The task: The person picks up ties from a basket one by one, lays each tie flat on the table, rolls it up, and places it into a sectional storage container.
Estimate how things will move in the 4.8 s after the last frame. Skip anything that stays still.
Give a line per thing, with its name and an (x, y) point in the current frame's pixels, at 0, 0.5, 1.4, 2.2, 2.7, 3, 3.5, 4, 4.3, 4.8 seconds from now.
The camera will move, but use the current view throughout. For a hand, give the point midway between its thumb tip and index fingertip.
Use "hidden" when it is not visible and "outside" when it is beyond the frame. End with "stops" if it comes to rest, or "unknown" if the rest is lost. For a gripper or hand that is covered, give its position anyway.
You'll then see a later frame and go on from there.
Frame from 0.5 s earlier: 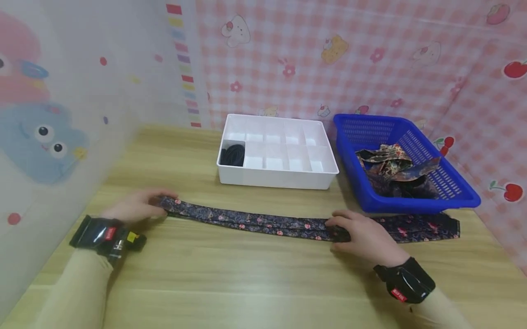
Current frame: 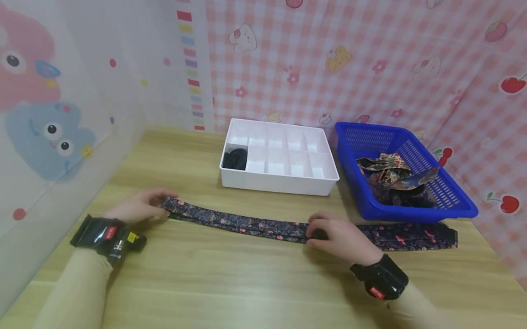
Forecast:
dark floral necktie: (300, 232) (316, 235) (325, 234) (326, 235) (326, 236) (328, 235) (336, 235) (338, 235) stops
left hand: (178, 204) (176, 200) (213, 204) (204, 217) (199, 220) (216, 208) (232, 217) (230, 225) (230, 225) (230, 220)
right hand: (303, 235) (213, 219) (213, 207) (223, 221) (217, 220) (218, 213) (246, 218) (249, 222) stops

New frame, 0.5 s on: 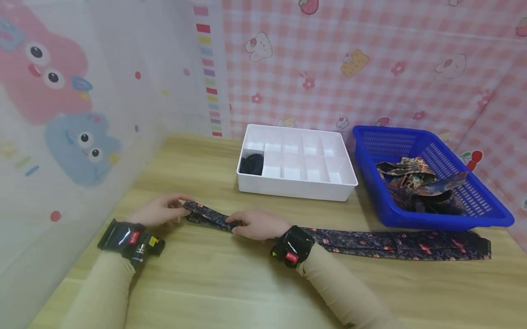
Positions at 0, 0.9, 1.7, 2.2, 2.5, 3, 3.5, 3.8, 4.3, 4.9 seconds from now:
dark floral necktie: (333, 241) (343, 241) (344, 241) (344, 242) (347, 241) (355, 242) (357, 241) (360, 242) stops
left hand: (194, 203) (230, 208) (221, 221) (217, 223) (233, 212) (249, 221) (247, 229) (247, 229) (246, 224) (264, 217)
right hand: (229, 222) (230, 211) (240, 225) (233, 224) (235, 217) (262, 222) (265, 226) (266, 227) (265, 228) (265, 224)

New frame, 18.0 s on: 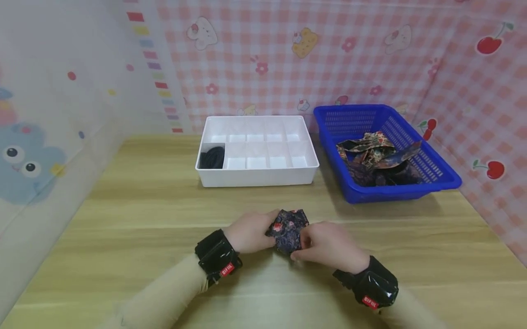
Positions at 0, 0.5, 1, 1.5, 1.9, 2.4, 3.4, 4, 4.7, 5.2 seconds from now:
dark floral necktie: (287, 230) (283, 234) (280, 239) (281, 240) (283, 243) (295, 237) (289, 232) (303, 230) (233, 147) (237, 151)
left hand: (276, 221) (285, 205) (291, 214) (289, 214) (292, 231) (293, 236) (293, 226) (299, 213) (229, 128) (246, 146)
right hand: (297, 248) (289, 239) (285, 243) (288, 245) (289, 243) (304, 225) (294, 229) (296, 220) (300, 216) (301, 216)

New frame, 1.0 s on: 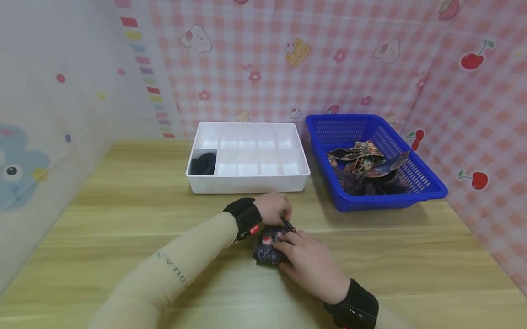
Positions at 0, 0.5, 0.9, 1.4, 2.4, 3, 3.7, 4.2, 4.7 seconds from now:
dark floral necktie: (270, 246) (271, 248) (273, 250) (285, 244) (279, 239) (293, 238) (225, 153) (229, 156) (226, 164)
left hand: (282, 221) (280, 221) (283, 238) (283, 244) (283, 233) (289, 220) (221, 134) (239, 152) (181, 141)
right hand: (275, 250) (278, 252) (278, 250) (294, 233) (284, 236) (286, 227) (290, 223) stops

